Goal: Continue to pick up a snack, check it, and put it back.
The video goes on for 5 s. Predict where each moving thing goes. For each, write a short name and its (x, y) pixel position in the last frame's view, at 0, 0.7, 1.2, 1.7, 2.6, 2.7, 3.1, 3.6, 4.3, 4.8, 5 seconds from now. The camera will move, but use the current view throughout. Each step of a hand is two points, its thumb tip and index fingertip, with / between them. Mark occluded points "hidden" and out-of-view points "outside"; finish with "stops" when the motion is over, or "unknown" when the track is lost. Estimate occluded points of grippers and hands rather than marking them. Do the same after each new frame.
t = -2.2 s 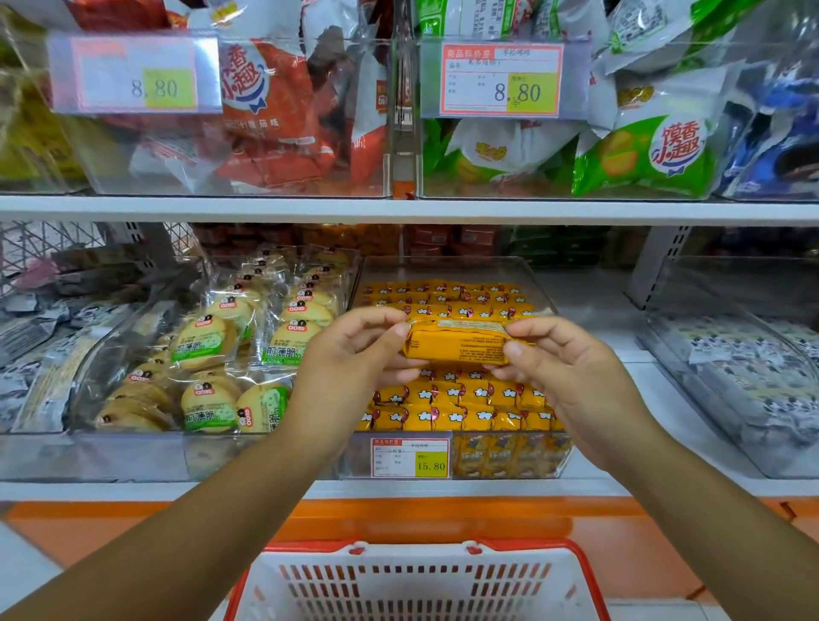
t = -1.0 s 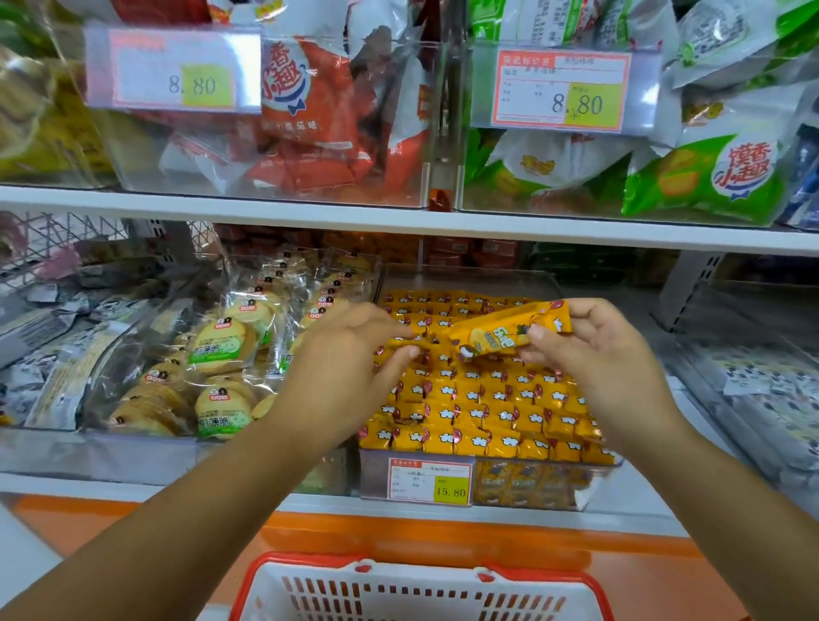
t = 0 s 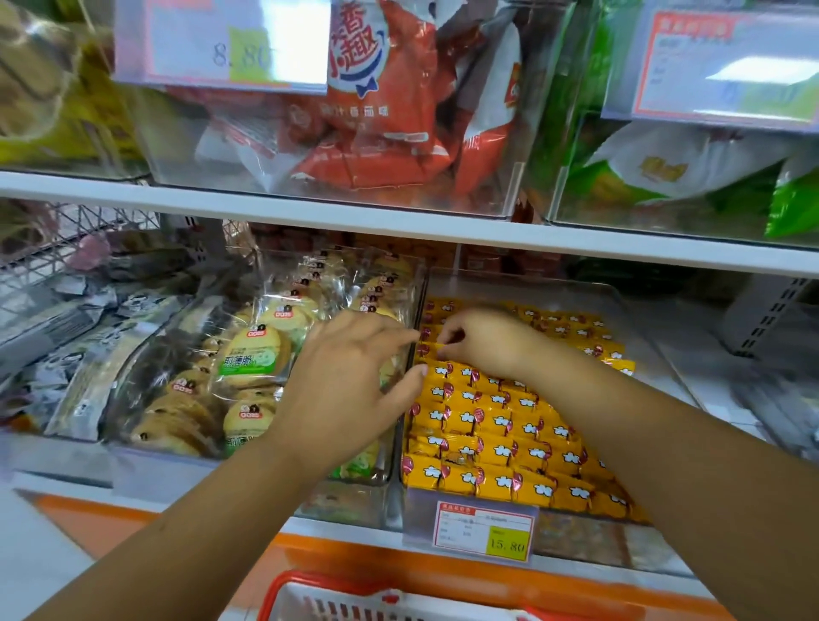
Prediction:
small orange snack packet: (448, 339) (554, 393) (551, 414) (556, 402) (560, 405) (558, 406) (556, 404) (569, 418) (563, 407) (570, 407) (566, 419)
left hand: (424, 366)/(414, 338) (522, 421)/(525, 374) (495, 415)/(496, 379) (490, 411)/(506, 366) (505, 411)/(499, 376) (494, 409)/(496, 380) (483, 410)/(491, 374) (495, 405)/(485, 416) (502, 407)/(502, 373) (488, 375)/(502, 401) (490, 391)/(505, 400)
right hand: (433, 348)/(435, 348) (619, 394)/(619, 385) (610, 420)/(600, 393) (637, 430)/(604, 383) (629, 447)/(617, 406) (635, 441)/(617, 407) (640, 439)/(607, 390) (647, 428)/(644, 432) (635, 432)/(613, 389) (632, 429)/(606, 401) (629, 421)/(611, 397)

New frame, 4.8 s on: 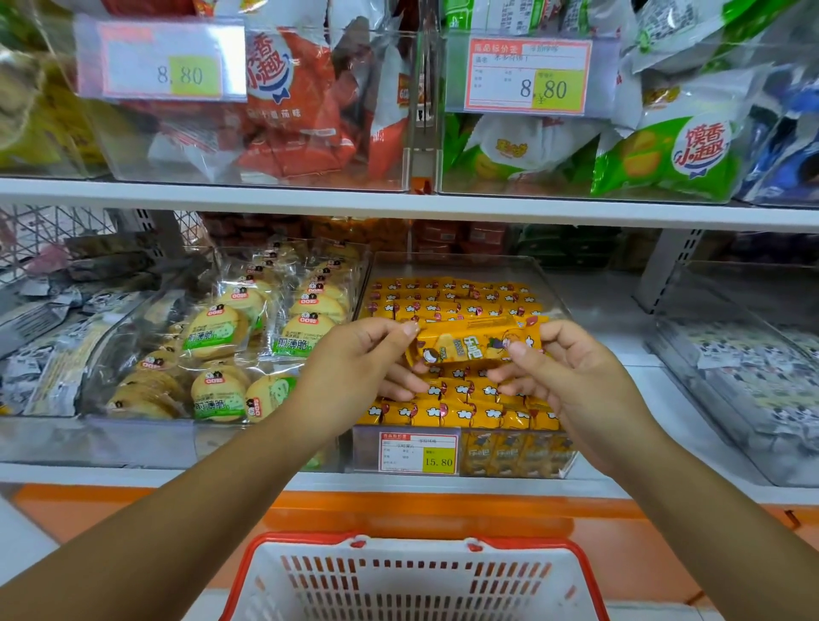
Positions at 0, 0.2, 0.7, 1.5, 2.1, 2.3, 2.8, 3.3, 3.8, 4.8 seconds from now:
small orange snack packet: (476, 342) (474, 352) (415, 288) hidden hidden hidden hidden hidden hidden hidden
small orange snack packet: hidden hidden hidden hidden (424, 307) (457, 325) (460, 345) (466, 333) stops
left hand: (411, 323)/(424, 343) (414, 336)/(425, 341) (363, 331)/(358, 312) (362, 324)/(354, 297) (390, 323)/(394, 285) (423, 339)/(427, 311) (406, 350)/(419, 320) (403, 337)/(420, 316) (407, 333)/(405, 327) (408, 340)/(411, 331)
right hand: (514, 347)/(511, 339) (516, 345)/(514, 335) (425, 274)/(424, 265) (379, 306)/(387, 300) (476, 304)/(473, 300) (523, 321)/(513, 312) (515, 350)/(500, 327) (527, 345)/(507, 316) (522, 339)/(531, 337) (529, 347)/(516, 331)

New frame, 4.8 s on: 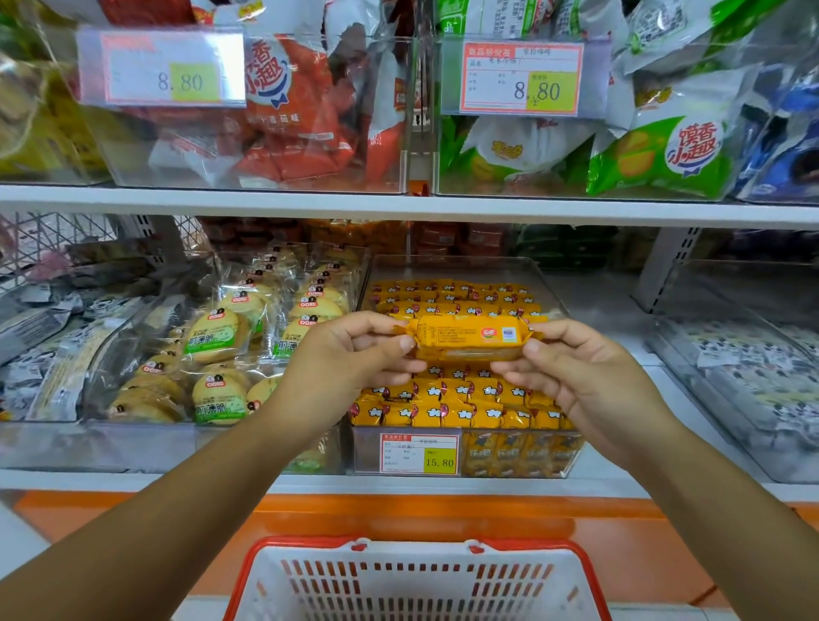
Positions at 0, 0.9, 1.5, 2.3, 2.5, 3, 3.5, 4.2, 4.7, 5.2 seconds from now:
small orange snack packet: (470, 335) (463, 340) (470, 344) (392, 297) (385, 313) hidden hidden hidden hidden hidden
small orange snack packet: hidden hidden hidden hidden hidden hidden (408, 306) (469, 342) (471, 338) (466, 335)
left hand: (408, 341)/(411, 332) (415, 345)/(414, 324) (414, 339)/(420, 348) (361, 334)/(344, 320) (361, 336)/(345, 321) (365, 327)/(353, 311) (391, 334)/(378, 294) (425, 357)/(421, 335) (413, 364)/(422, 326) (405, 329)/(394, 324)
right hand: (528, 347)/(515, 331) (517, 355)/(511, 333) (520, 339)/(524, 343) (400, 283)/(412, 270) (381, 316)/(383, 304) (402, 312)/(405, 306) (451, 292)/(445, 288) (520, 344)/(524, 336) (523, 351)/(512, 331) (521, 339)/(537, 331)

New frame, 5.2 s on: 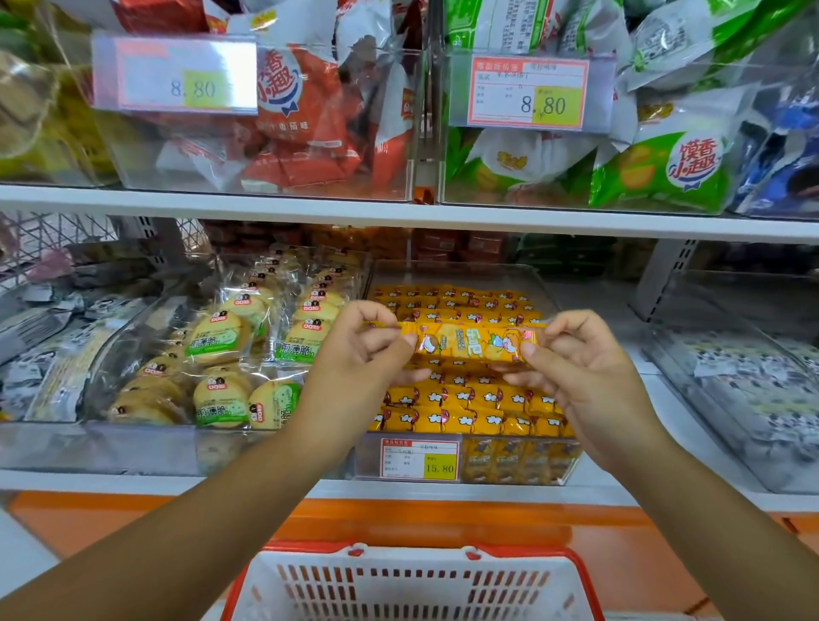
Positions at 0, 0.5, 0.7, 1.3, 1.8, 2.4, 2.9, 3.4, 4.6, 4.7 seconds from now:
small orange snack packet: (468, 342) (466, 344) (466, 347) (470, 351) (471, 346) (471, 339) (475, 342) (399, 299) hidden hidden
left hand: (408, 334)/(396, 330) (415, 351)/(415, 329) (409, 345)/(416, 328) (409, 340)/(407, 350) (423, 356)/(420, 330) (417, 357)/(419, 324) (411, 338)/(416, 323) (362, 334)/(351, 313) (402, 342)/(394, 292) (408, 342)/(409, 309)
right hand: (522, 346)/(539, 339) (519, 360)/(512, 341) (521, 357)/(511, 348) (523, 354)/(517, 357) (520, 360)/(515, 338) (523, 358)/(518, 334) (506, 341)/(508, 319) (393, 301)/(398, 283) (480, 311)/(472, 308) (503, 319)/(503, 316)

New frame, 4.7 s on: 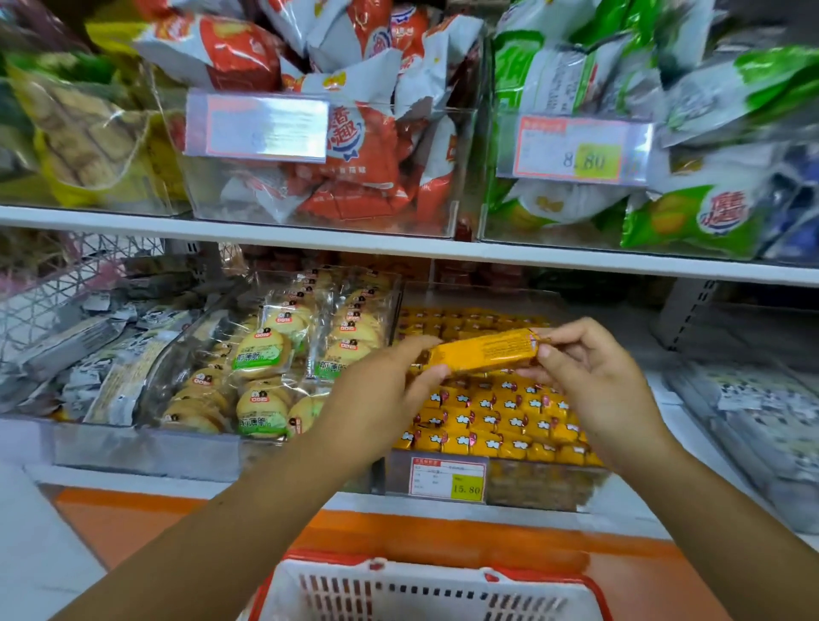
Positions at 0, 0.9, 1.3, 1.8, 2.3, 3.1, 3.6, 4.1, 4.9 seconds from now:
small orange snack packet: (482, 352) (506, 379) (504, 383) (509, 374) (501, 379) (506, 374) (503, 377) (502, 374) (457, 319)
left hand: (444, 367)/(444, 334) (450, 381)/(461, 355) (447, 371)/(447, 386) (462, 375)/(464, 360) (443, 370)/(456, 359) (447, 367)/(440, 358) (450, 378)/(455, 357) (452, 373)/(461, 353) (397, 353)/(387, 336)
right hand: (536, 349)/(538, 349) (557, 381)/(542, 366) (560, 391)/(568, 399) (561, 388)/(552, 376) (558, 390)/(545, 371) (567, 384)/(566, 375) (557, 392)/(547, 369) (556, 385)/(544, 363) (459, 316)/(468, 301)

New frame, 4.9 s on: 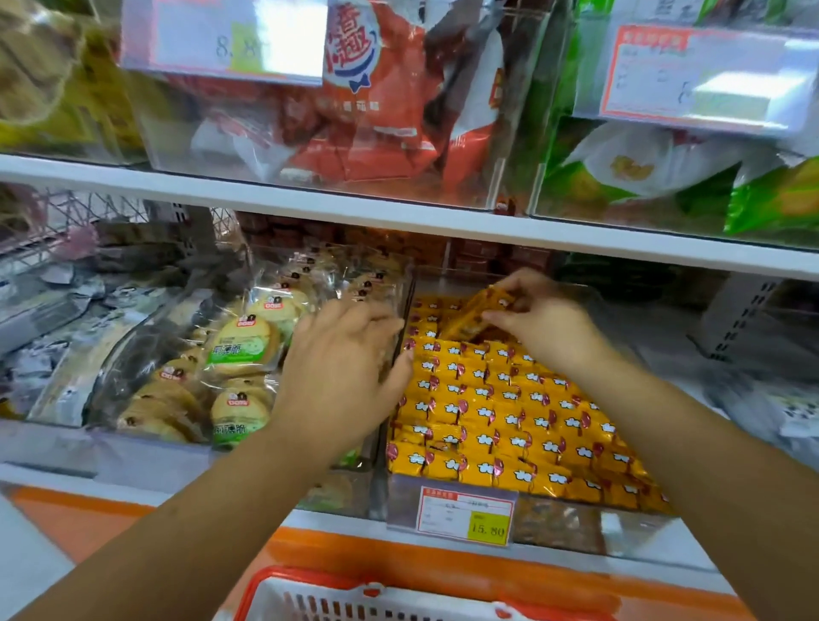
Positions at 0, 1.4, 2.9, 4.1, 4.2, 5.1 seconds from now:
small orange snack packet: hidden (521, 320) (551, 387) (551, 380) (558, 382) (545, 383)
left hand: (405, 354)/(393, 331) (495, 350)/(469, 300) (476, 373)/(512, 358) (485, 387)/(490, 363) (487, 385)/(491, 384) (486, 385)/(485, 353)
right hand: (479, 310)/(491, 292) (573, 308)/(576, 312) (611, 393)/(621, 401) (616, 404)/(593, 371) (626, 403)/(601, 383) (611, 406)/(593, 375)

